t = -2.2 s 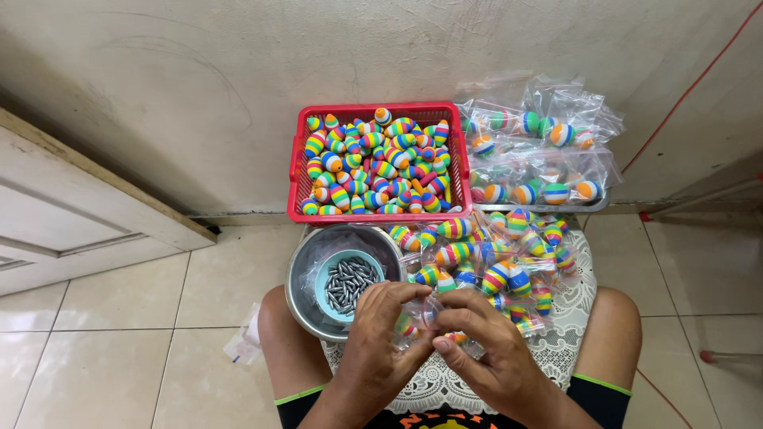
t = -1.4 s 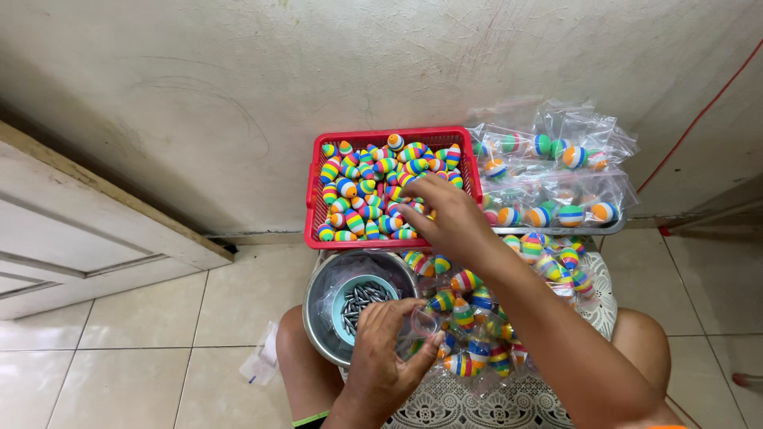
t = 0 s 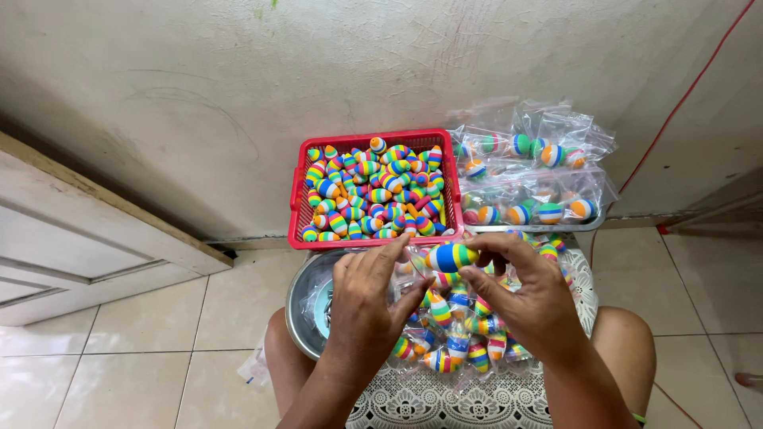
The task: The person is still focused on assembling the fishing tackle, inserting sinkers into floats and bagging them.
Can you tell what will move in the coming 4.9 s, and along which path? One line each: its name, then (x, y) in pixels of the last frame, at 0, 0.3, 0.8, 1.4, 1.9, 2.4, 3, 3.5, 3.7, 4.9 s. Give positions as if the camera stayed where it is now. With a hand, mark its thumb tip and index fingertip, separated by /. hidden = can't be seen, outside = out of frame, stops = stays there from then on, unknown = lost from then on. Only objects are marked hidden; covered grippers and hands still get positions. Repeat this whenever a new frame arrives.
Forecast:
striped float with wide blue band: (449, 257) (459, 280) (452, 284) (441, 294) (430, 293) (415, 296) (423, 304) (431, 308) (431, 311) (430, 326)
small clear zip bag: (411, 265) (429, 284) (437, 287) (442, 294) (433, 292) (422, 295) (426, 302) (432, 305) (434, 308) (435, 321)
left hand: (431, 281)/(410, 232) (460, 302)/(445, 257) (466, 306)/(452, 259) (470, 300)/(462, 255) (453, 309)/(440, 266) (443, 305)/(436, 290) (435, 311)/(428, 276) (435, 302)/(436, 301) (442, 306)/(440, 308) (439, 314)/(438, 316)
right hand: (465, 272)/(465, 248) (480, 296)/(475, 267) (470, 300)/(466, 275) (460, 300)/(457, 298) (463, 308)/(461, 302) (452, 320)/(449, 308) (456, 314)/(455, 311) (452, 313)/(452, 313) (447, 312)/(447, 309) (445, 320)/(448, 326)

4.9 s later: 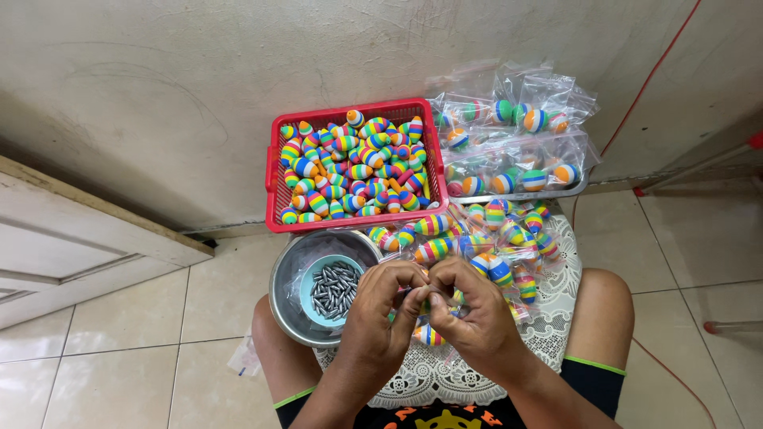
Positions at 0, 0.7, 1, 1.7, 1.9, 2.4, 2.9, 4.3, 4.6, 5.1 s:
striped float with wide blue band: (416, 303) (390, 306) (393, 313) (442, 366) (456, 334) (428, 334) (502, 310) (539, 297) stops
small clear zip bag: (421, 297) (393, 302) (398, 309) (440, 364) (456, 336) (428, 335) (504, 313) (539, 301) stops
left hand: (424, 290)/(424, 291) (378, 291)/(380, 295) (389, 301)/(390, 305) (417, 366)/(415, 350) (414, 382)/(406, 370) (413, 385)/(403, 373) (419, 378)/(412, 357) (422, 379)/(415, 353) (376, 369)/(369, 365) (276, 326)/(283, 299)
right hand: (431, 295)/(434, 301) (407, 320)/(412, 324) (412, 328)/(413, 328) (461, 365)/(460, 370) (478, 344)/(480, 343) (444, 336)/(444, 332) (522, 328)/(523, 331) (541, 323)/(549, 295) (555, 318)/(567, 294) (562, 321)/(565, 302)

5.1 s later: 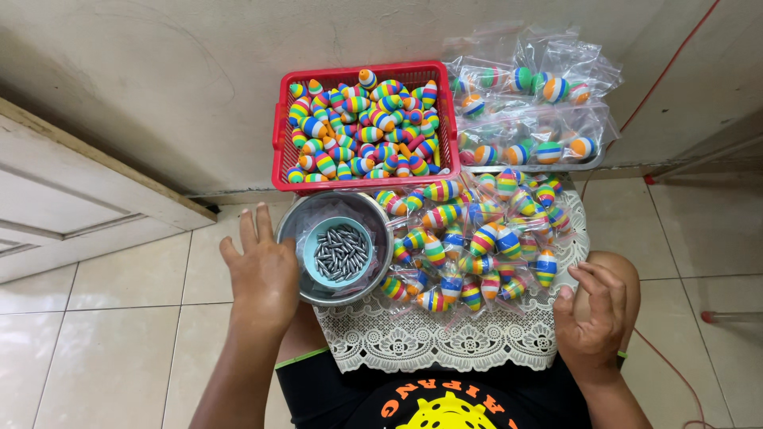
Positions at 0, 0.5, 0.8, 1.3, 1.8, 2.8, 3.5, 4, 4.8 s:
small clear zip bag: hidden hidden hidden hidden hidden (355, 258) (357, 245) (414, 245) (445, 261)
left hand: (279, 280)/(287, 254) (286, 260)/(291, 248) (300, 249)/(295, 233) (366, 269)/(374, 249) (372, 262)/(366, 266) (366, 246)/(358, 250) (339, 225)/(348, 230) (398, 250)/(396, 238) (449, 273)/(442, 270)
right hand: (568, 288)/(573, 269) (565, 290)/(559, 279) (564, 287)/(558, 277) (564, 284)/(558, 274) (562, 285)/(556, 275) (557, 283)/(551, 273) (453, 282)/(456, 269) (443, 247)/(429, 231) (462, 245)/(450, 234)

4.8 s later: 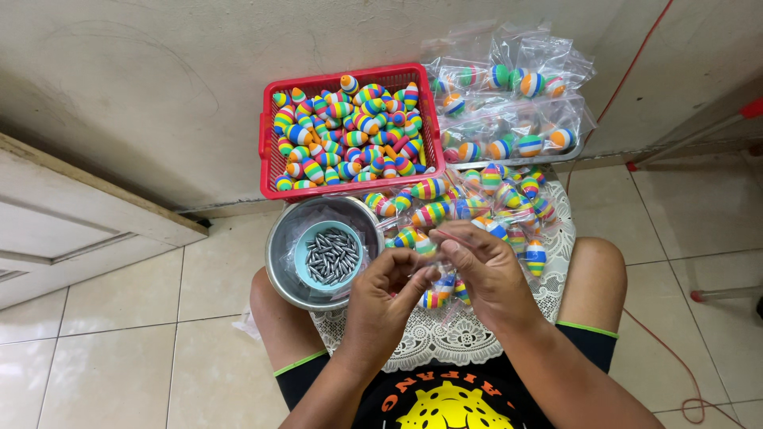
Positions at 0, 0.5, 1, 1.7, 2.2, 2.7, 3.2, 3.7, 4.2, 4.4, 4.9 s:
small clear zip bag: (432, 262) (430, 259) (422, 261) (422, 271) (418, 271) (420, 266) (418, 257) (413, 246) (434, 267) stops
left hand: (436, 273)/(430, 271) (412, 263)/(416, 267) (400, 256)/(404, 259) (399, 259)/(405, 260) (373, 248)/(380, 250) (395, 252)/(401, 250) (393, 261)/(389, 257) (380, 256)/(354, 228) (456, 286)/(445, 250) (449, 281)/(438, 247) (447, 282)/(441, 251)
right hand: (447, 245)/(435, 236) (458, 241)/(452, 242) (454, 248)/(449, 251) (455, 261)/(447, 266) (453, 263)/(451, 277) (445, 269)/(436, 263) (447, 254)/(440, 258) (447, 246)/(445, 257) (447, 259)/(459, 286) (478, 254)/(452, 267) (439, 274)/(443, 267)

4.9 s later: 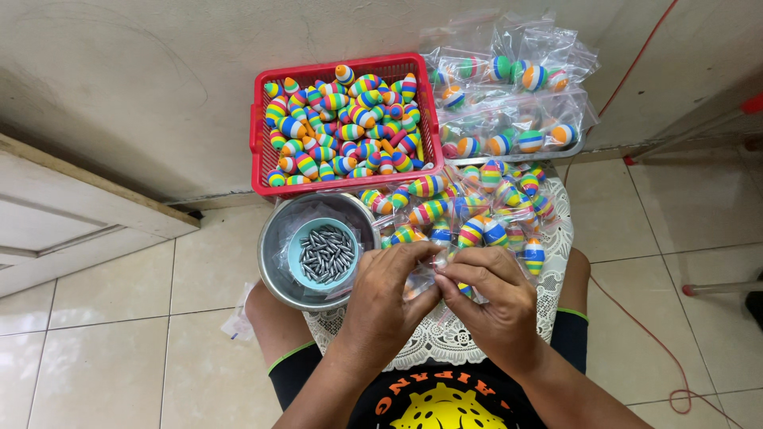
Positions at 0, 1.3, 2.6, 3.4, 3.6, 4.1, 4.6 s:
small clear zip bag: (429, 272) (425, 272) (412, 264) (392, 282) (387, 285) (359, 274) (376, 239)
striped float with wide blue band: (291, 127) (291, 127) (291, 127) (291, 127) (291, 127) (303, 112) (427, 190)
left hand: (446, 284)/(441, 252) (439, 294)/(430, 245) (422, 273)/(411, 246) (412, 298)/(393, 262) (410, 302)/(388, 266) (389, 286)/(362, 250) (399, 248)/(373, 204)
right hand: (438, 276)/(442, 269) (434, 291)/(424, 274) (433, 278)/(419, 269) (337, 138)/(333, 122) (292, 140)/(294, 118) (310, 128)/(317, 104) (435, 206)/(429, 172)

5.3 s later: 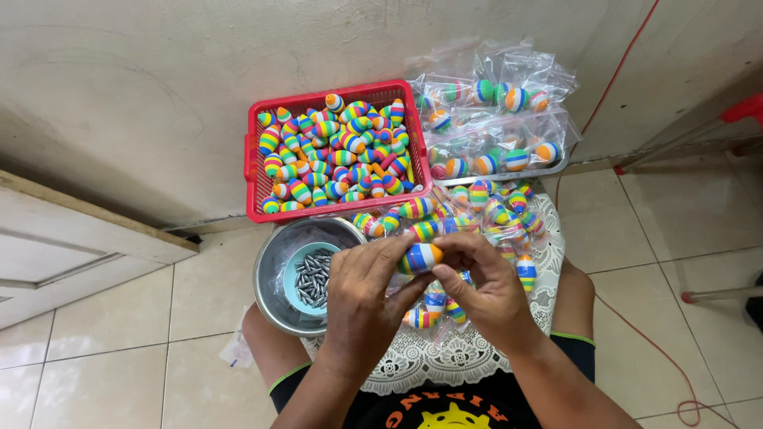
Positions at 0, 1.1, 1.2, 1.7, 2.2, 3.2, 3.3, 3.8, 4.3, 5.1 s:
small clear zip bag: (402, 265) (408, 269) (408, 271) (423, 275) (431, 270) (424, 283) stops
striped float with wide blue band: (418, 257) (402, 270) (402, 274) (414, 279) (419, 278) (412, 293) stops
left hand: (434, 277)/(414, 236) (434, 284)/(418, 256) (434, 289)/(417, 256) (434, 269)/(433, 273) (438, 268)/(436, 270) (431, 279)/(431, 274) (431, 279)/(430, 276) (435, 280)/(431, 280) (433, 281)/(431, 285) (433, 282)/(431, 290)
right hand: (438, 271)/(435, 246) (442, 278)/(432, 279) (441, 282)/(433, 280) (446, 282)/(439, 279) (444, 282)/(444, 261) (437, 284)/(431, 281) (438, 285)/(433, 283) (437, 286)/(432, 285) (437, 287)/(432, 286) (435, 289)/(435, 293)

